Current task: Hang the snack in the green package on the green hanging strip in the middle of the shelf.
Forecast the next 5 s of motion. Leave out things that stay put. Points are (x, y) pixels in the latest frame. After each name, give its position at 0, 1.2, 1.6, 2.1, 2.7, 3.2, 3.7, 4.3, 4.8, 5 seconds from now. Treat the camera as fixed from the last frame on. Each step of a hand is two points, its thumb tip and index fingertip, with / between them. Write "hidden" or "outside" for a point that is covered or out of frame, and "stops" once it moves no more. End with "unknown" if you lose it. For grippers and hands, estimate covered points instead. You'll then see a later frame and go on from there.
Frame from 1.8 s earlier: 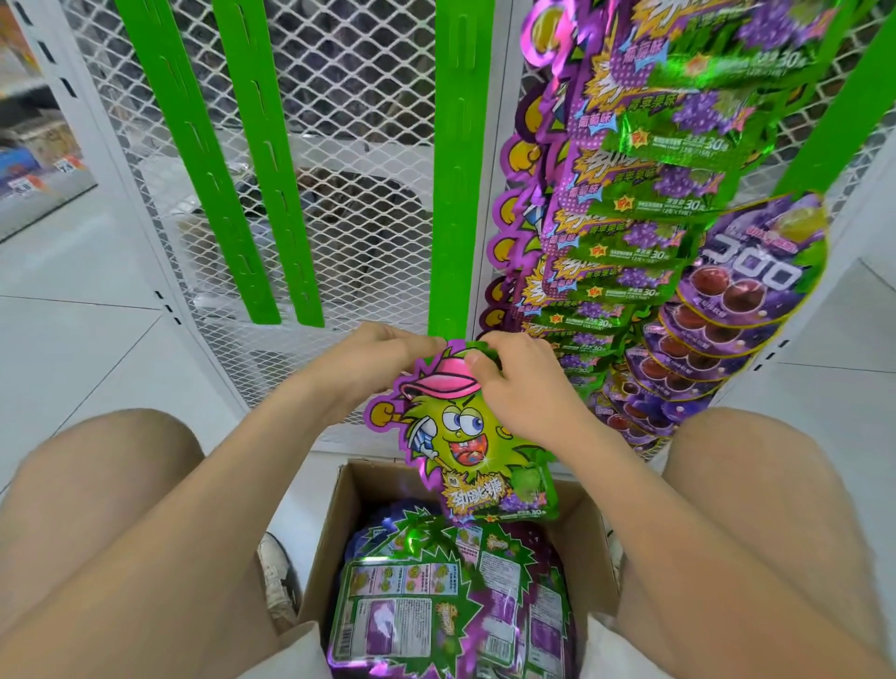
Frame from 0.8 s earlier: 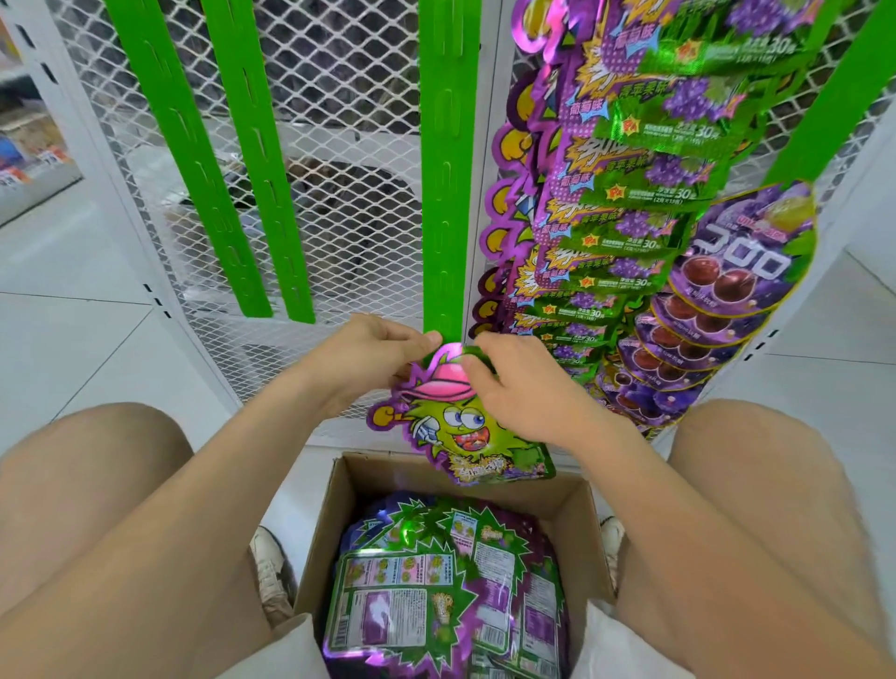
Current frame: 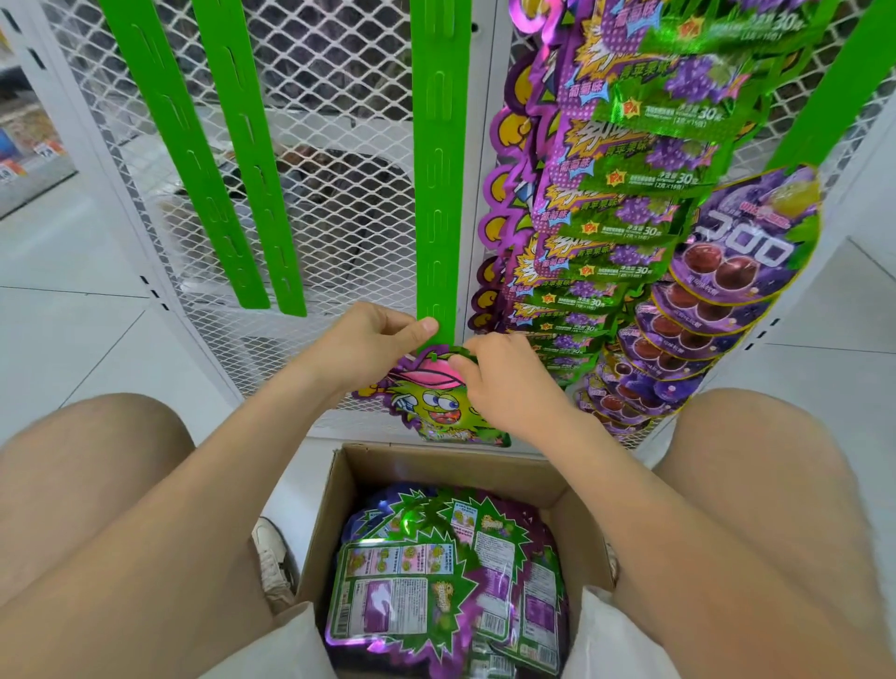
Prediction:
green monster candy packet: (441, 400) (409, 395) (409, 395) (409, 395) (409, 395) (409, 395) (409, 395) (409, 395) hidden hidden
green monster candy packet: (402, 585) (390, 551) (456, 446) (472, 341) (449, 360) (432, 371) (430, 329) stops
green monster candy packet: (490, 563) (490, 563) (490, 563) (490, 563) (490, 563) (490, 563) (490, 563) (447, 551) (433, 475) (400, 434)
left hand: (436, 319)/(429, 357) (423, 518)/(407, 486) (430, 416)/(437, 410) (434, 295)/(423, 247) (419, 279)/(431, 299) (408, 292)/(413, 322) (415, 458)/(419, 460) (418, 494)/(419, 494) (401, 418)/(398, 398) (425, 402)/(412, 389)
right hand: (451, 356)/(474, 379) (442, 523)/(441, 526) (451, 396)/(483, 380) (502, 309)/(495, 296) (451, 276)/(473, 311) (437, 308)/(457, 340) (462, 463)/(474, 471) (430, 598)/(461, 515) (466, 497)/(466, 460) (448, 410)/(445, 380)

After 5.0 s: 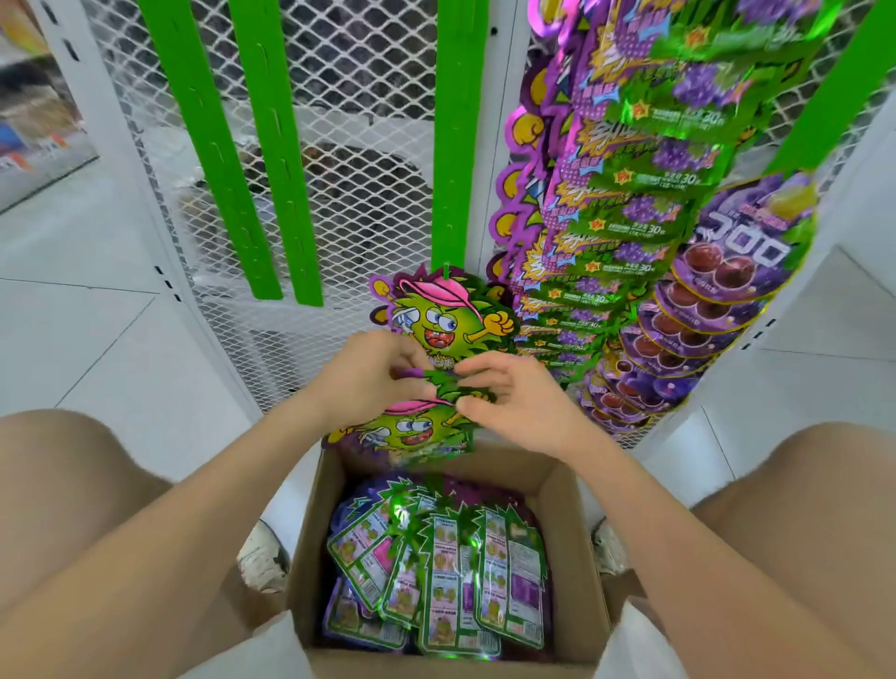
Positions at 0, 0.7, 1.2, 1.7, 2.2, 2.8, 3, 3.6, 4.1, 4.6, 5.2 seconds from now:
green monster candy packet: (413, 423) (471, 324) (462, 344) (438, 301) (438, 301) (438, 301) (438, 301) (438, 301) (438, 301) hidden hidden
green monster candy packet: (452, 585) (452, 585) (452, 585) (452, 585) (452, 585) (471, 442) (475, 465) (469, 282) (448, 276) (449, 296) (444, 268)
left hand: (435, 394)/(423, 381) (421, 257)/(447, 249) (442, 247)/(446, 280) (412, 355)/(418, 327) (431, 526)/(417, 519) (466, 445)/(457, 430) (475, 358)/(465, 373) (438, 191)/(448, 193) (452, 177)/(441, 233) (432, 205)/(432, 238) (458, 415)/(464, 413)
right hand: (458, 402)/(454, 373) (476, 236)/(487, 254) (462, 244)/(471, 272) (470, 338)/(463, 328) (499, 454)/(506, 454) (439, 487)/(456, 456) (473, 414)/(460, 401) (481, 229)/(488, 238) (467, 188)/(472, 218) (466, 226)/(477, 262) (498, 434)/(503, 443)

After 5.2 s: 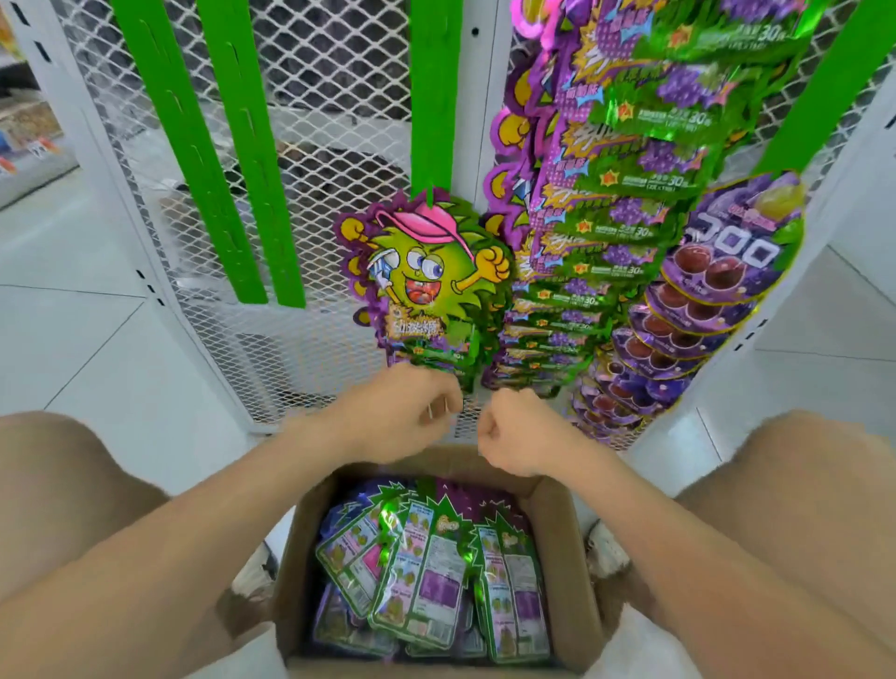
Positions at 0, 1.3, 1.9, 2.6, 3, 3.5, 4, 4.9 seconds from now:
green monster candy packet: (424, 567) (446, 428) (463, 250) (428, 226) (419, 264) (430, 232) stops
green monster candy packet: hidden (422, 556) (422, 556) (422, 556) (422, 556) (422, 556) (418, 569) (378, 490)
left hand: (445, 416)/(451, 414) (421, 345)/(408, 346) (415, 209)/(407, 124) (401, 122)/(425, 155) (402, 134)/(437, 164) (407, 312)/(421, 295) (405, 487)/(399, 491) (393, 416)/(393, 419)
right hand: (486, 435)/(493, 444) (493, 394)/(502, 397) (492, 198)/(498, 167) (448, 107)/(472, 162) (447, 160)/(467, 216) (455, 353)/(443, 358) (416, 557)/(472, 516) (379, 465)/(406, 449)

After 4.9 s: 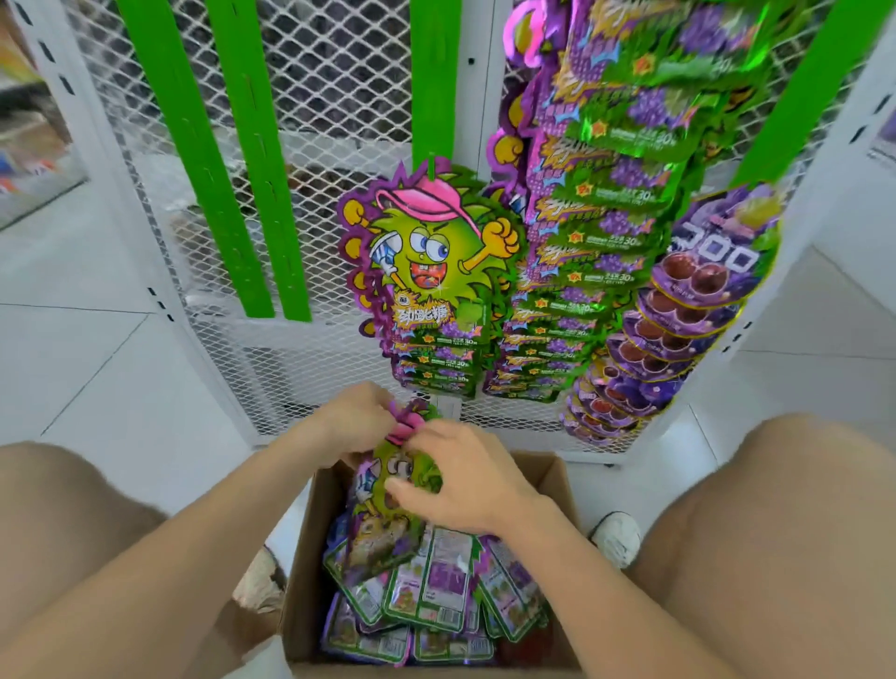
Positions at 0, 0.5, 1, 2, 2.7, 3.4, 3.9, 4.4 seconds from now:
green monster candy packet: (388, 497) (419, 349) (463, 271) (444, 210) (439, 245) (429, 221) stops
green monster candy packet: (434, 574) (434, 574) (434, 574) (434, 574) (434, 574) (434, 574) (425, 548) (409, 529)
left hand: (399, 427)/(399, 429) (389, 302)/(408, 302) (443, 199)/(435, 143) (406, 90)/(433, 122) (418, 118)/(425, 147) (446, 404)/(456, 393) unknown
right hand: (388, 473)/(412, 458) (427, 297)/(425, 291) (485, 202)/(481, 201) (464, 75)/(453, 49) (465, 140)/(472, 113) (475, 453)/(488, 467) (424, 545)/(490, 521) (430, 521)/(431, 511)

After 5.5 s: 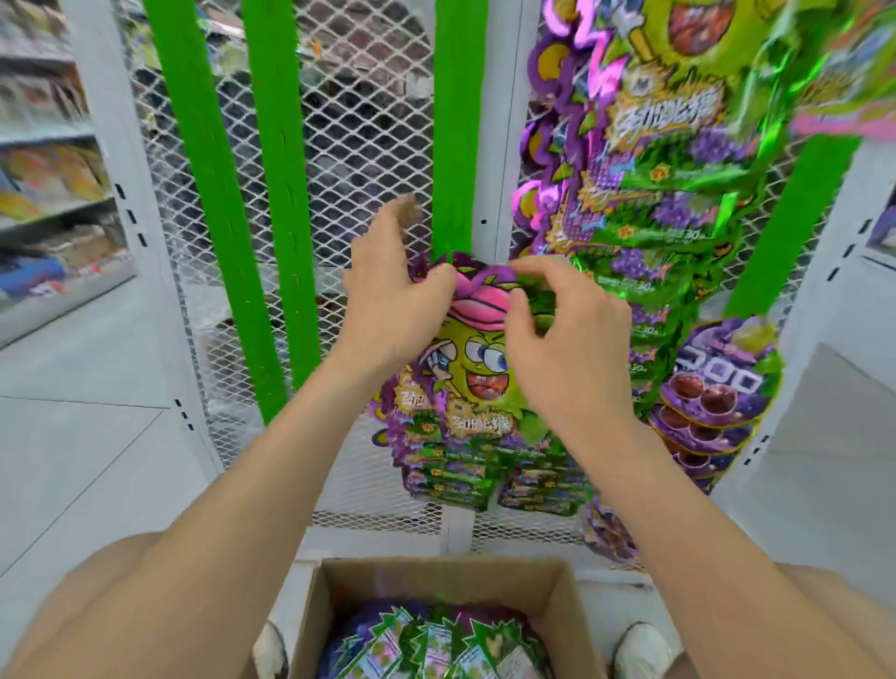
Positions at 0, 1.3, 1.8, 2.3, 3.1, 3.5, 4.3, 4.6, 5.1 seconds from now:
green monster candy packet: (476, 361) (440, 333) (440, 333) (440, 333) (440, 333) (440, 333) hidden hidden hidden
green monster candy packet: (497, 655) (497, 655) outside (446, 641) (464, 331) (498, 220) (445, 310) stops
left hand: (445, 273)/(421, 209) (437, 378)/(453, 357) unknown
right hand: (519, 293)/(510, 266) (476, 437)/(464, 436) outside/(513, 675) (462, 618)/(476, 634) (500, 232)/(501, 219) (491, 91)/(504, 89) (510, 258)/(501, 220) (502, 564)/(505, 579) outside/(498, 660)

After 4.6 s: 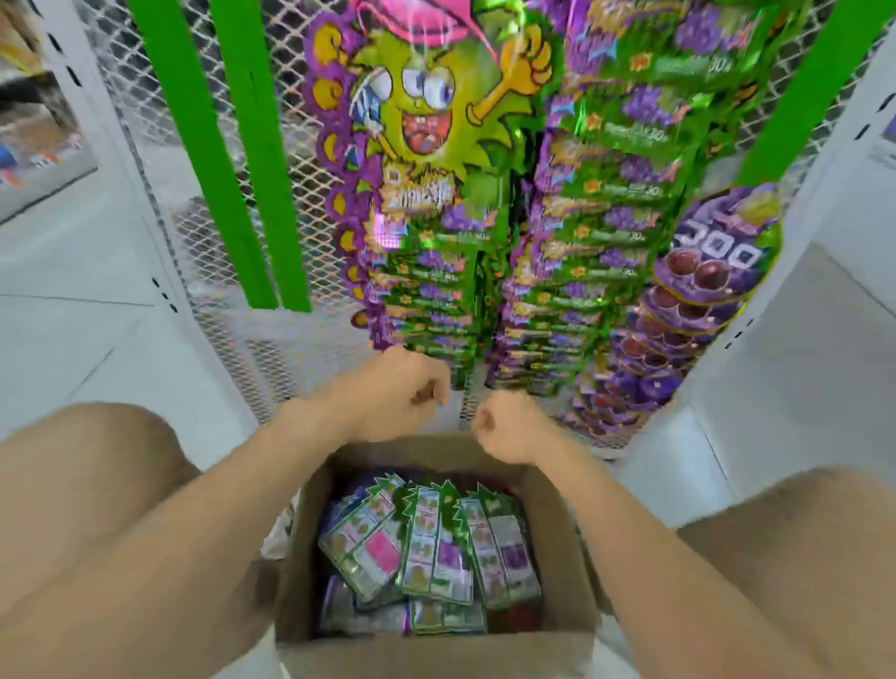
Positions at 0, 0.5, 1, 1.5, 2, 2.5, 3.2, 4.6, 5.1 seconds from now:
green monster candy packet: (497, 549) (487, 518) (461, 464) (419, 345) outside outside (432, 17) stops
green monster candy packet: (437, 546) (437, 546) (437, 546) (437, 546) (437, 546) (437, 546) (437, 546) (417, 418) outside
left hand: (428, 402)/(436, 407) (424, 473)/(417, 482) (401, 444)/(384, 414) (386, 286)/(390, 284) outside outside (400, 258)/(414, 246) (385, 340)/(381, 338) outside/(403, 19)
right hand: (485, 427)/(487, 438) (481, 589)/(480, 509) (489, 447)/(500, 453) (465, 312)/(472, 282) outside outside (449, 250)/(434, 254) (443, 422)/(443, 398) (479, 36)/(474, 33)

